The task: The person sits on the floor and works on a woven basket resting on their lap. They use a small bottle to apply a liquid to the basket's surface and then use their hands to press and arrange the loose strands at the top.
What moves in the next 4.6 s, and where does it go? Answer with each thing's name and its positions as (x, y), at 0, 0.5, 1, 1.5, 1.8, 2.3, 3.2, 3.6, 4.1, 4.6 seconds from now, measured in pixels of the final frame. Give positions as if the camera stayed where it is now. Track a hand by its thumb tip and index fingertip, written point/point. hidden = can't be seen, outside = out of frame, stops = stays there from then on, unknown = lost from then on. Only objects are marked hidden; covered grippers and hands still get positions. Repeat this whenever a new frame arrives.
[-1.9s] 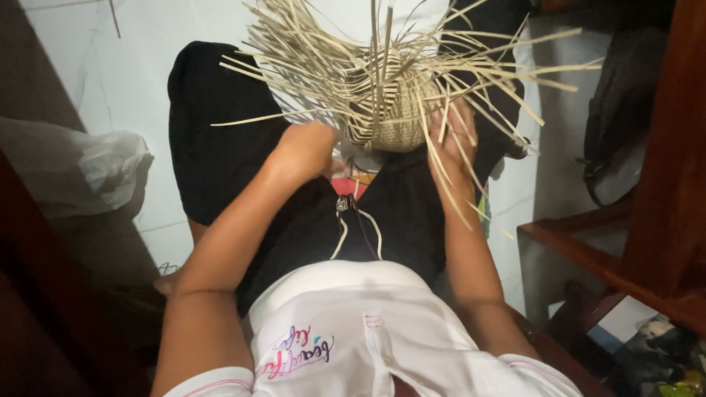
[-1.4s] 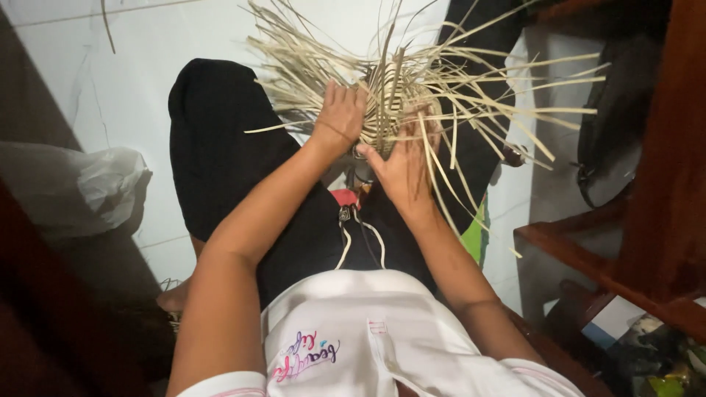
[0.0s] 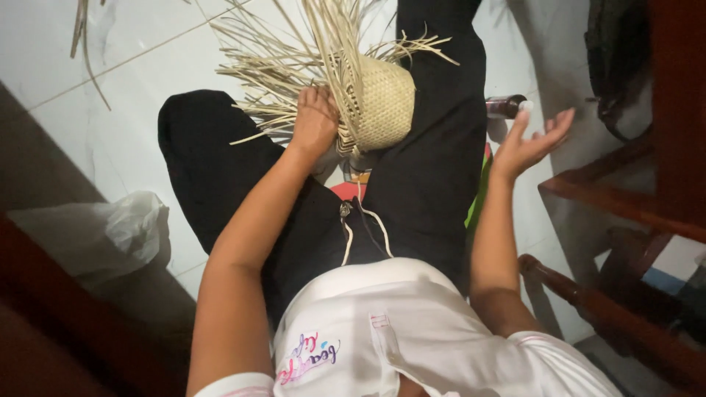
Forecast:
woven straw basket with loose strands: (370, 101) (368, 100) (374, 109) (371, 113) (370, 110) (369, 112) (389, 120) (381, 125) (367, 125) (367, 114)
small brown bottle with white cap: (506, 107) (506, 107) (510, 116) (509, 117) (509, 118) (511, 120) (521, 125) (540, 142) (417, 177) (378, 205)
left hand: (332, 109)/(331, 106) (330, 117)/(328, 108) (366, 128)/(347, 119) (336, 166)/(319, 92) (308, 132)/(313, 76) (212, 73)/(213, 74) (254, 140)/(241, 119) (385, 120)/(352, 67) (346, 64)/(347, 60) (333, 53)/(333, 62)
right hand: (524, 111)/(570, 112) (495, 109)/(553, 112) (491, 108)/(539, 111) (493, 112)/(532, 113) (492, 113)/(532, 113) (497, 117)/(529, 115) (499, 115)/(528, 115) (536, 135)/(565, 129) (407, 189)/(423, 163) (367, 220)/(366, 184)

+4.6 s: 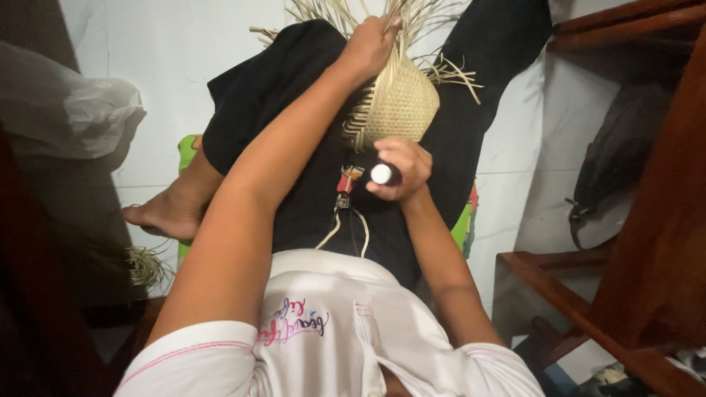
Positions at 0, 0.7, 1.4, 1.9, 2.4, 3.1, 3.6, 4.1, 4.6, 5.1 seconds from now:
woven straw basket with loose strands: (394, 101) (382, 106) (399, 98) (394, 91) (376, 80) (387, 92) (391, 101) (396, 100) (397, 101) (400, 108)
small brown bottle with white cap: (386, 174) (399, 92) (381, 158) (466, 47) (385, 93) (401, 115) (419, 100) (431, 86) (441, 71) (450, 65)
left hand: (396, 22)/(389, 33) (399, 10)/(395, 23) (398, 7)/(396, 28) (404, 62)/(403, 26) (380, 22)/(386, 33) (384, 29)/(389, 16) (386, 32)/(391, 19) (392, 32)/(396, 40) (394, 38)/(391, 26) (395, 43)/(400, 29)
right hand: (371, 183)/(386, 148) (409, 96)/(410, 75) (376, 156)/(389, 129) (492, 41)/(507, 33) (372, 96)/(394, 79) (413, 110)/(421, 85) (435, 90)/(436, 76) (446, 77)/(448, 62) (462, 66)/(460, 51) (476, 55)/(471, 46)

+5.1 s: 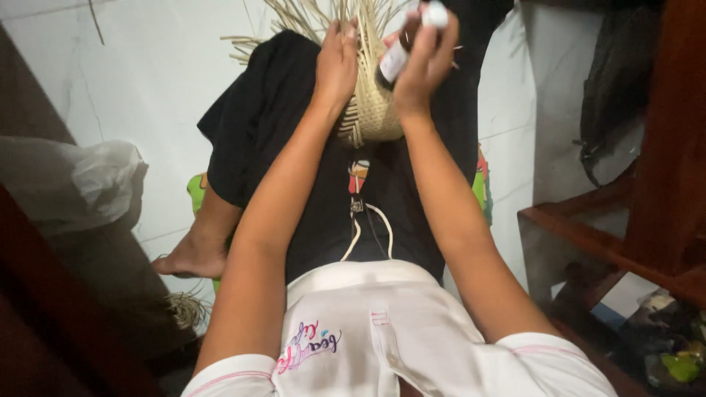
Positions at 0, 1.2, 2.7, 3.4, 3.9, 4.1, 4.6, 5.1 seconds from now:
woven straw basket with loose strands: (373, 97) (375, 101) (362, 105) (363, 84) (366, 87) (353, 91) (356, 92) (361, 95)
small brown bottle with white cap: (406, 47) (423, 77) (379, 49) (340, 176) (360, 162) (359, 82) (368, 61) (381, 86)
left hand: (349, 35)/(352, 19) (350, 42)/(350, 29) (336, 32)/(342, 33) (331, 27)/(335, 20) (332, 28)/(339, 30) (329, 25)/(334, 45) (335, 33)/(345, 35) (332, 32)/(339, 28)
right hand: (429, 31)/(422, 23) (442, 65)/(444, 48) (414, 20)/(400, 24) (334, 197)/(332, 156) (357, 174)/(357, 135) (377, 94)/(369, 66) (391, 68)/(379, 41) (401, 75)/(396, 50)

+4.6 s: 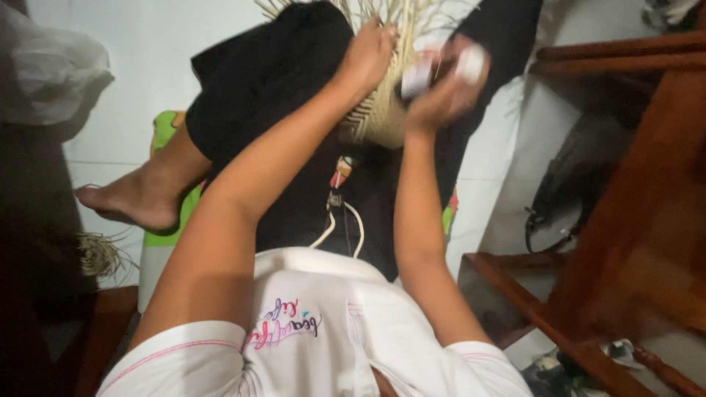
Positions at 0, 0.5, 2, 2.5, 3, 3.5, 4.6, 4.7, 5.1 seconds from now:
woven straw basket with loose strands: (387, 97) (391, 101) (398, 103) (400, 98) (401, 103) stops
small brown bottle with white cap: (439, 73) (437, 100) (471, 87) (444, 128) (448, 126) (454, 125) (475, 108) (466, 114) (486, 90)
left hand: (392, 35)/(396, 41) (390, 33)/(393, 32) (397, 37)/(399, 24) (399, 30)/(390, 27) (398, 35)/(395, 33) (394, 42)/(397, 40) (397, 45)/(386, 32) (396, 46)/(385, 36) (397, 45)/(388, 31)
right hand: (463, 87)/(452, 60) (462, 97)/(460, 74) (480, 76)/(510, 66) (452, 126)/(467, 110) (467, 110)/(477, 101) (462, 104)/(481, 96) (494, 87)/(499, 84) (489, 92)/(489, 90) (517, 75)/(506, 71)

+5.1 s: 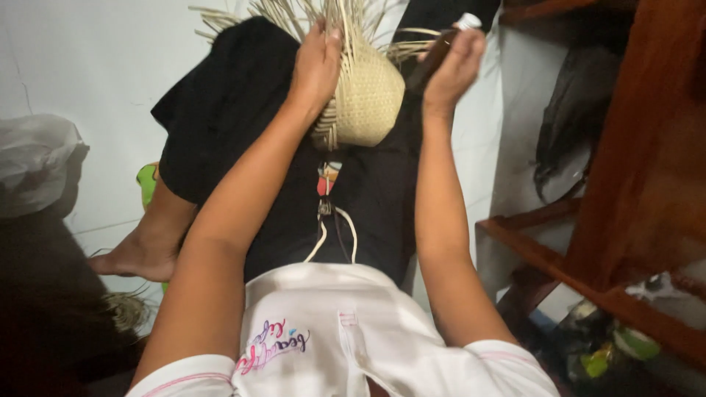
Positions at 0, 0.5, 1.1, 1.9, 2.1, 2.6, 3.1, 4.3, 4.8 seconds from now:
small brown bottle with white cap: (438, 55) (422, 72) (446, 95) (431, 121) (425, 65) (435, 71) (437, 83) (413, 60) (411, 115)
left hand: (333, 31)/(324, 16) (336, 36)/(335, 26) (341, 41)/(345, 51) (343, 46)/(340, 64) (341, 50)/(342, 64) (341, 51)/(345, 49) (343, 53)/(352, 45) (339, 54)/(340, 35) (336, 52)/(337, 35)
right hand: (465, 31)/(454, 29) (445, 55)/(442, 56) (480, 91)/(464, 72) (456, 113)/(444, 96) (451, 60)/(442, 50) (460, 55)/(448, 49) (465, 61)/(449, 61) (439, 52)/(435, 44) (433, 106)/(430, 83)

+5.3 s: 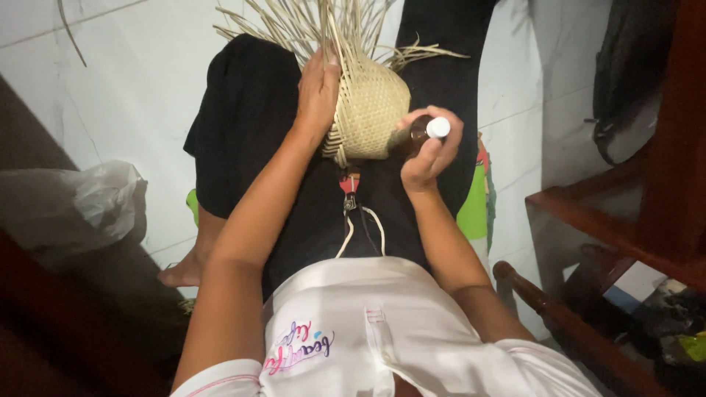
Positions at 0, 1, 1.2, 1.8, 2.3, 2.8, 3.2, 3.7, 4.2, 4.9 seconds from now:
woven straw basket with loose strands: (365, 108) (353, 104) (350, 112) (351, 115) (354, 110) (340, 107) (354, 99) (361, 100) stops
small brown bottle with white cap: (420, 132) (402, 131) (381, 53) (368, 30) (364, 39) (359, 58) (338, 182) (338, 188) (354, 175) (372, 130)
left hand: (331, 58)/(329, 39) (315, 47)/(325, 54) (313, 50)/(324, 61) (320, 60)/(331, 49) (320, 49)/(327, 34) (313, 41)/(326, 49) (316, 47)/(330, 38) (323, 45)/(335, 34) (329, 45)/(335, 32) (327, 41)/(340, 35)
right hand: (440, 126)/(434, 96) (406, 122)/(414, 103) (399, 10)/(396, 17) outside/(380, 0) (380, 7)/outside (373, 48)/(385, 31) (334, 186)/(338, 157) (337, 192)/(342, 160) (353, 180)/(363, 150) (375, 115)/(377, 104)

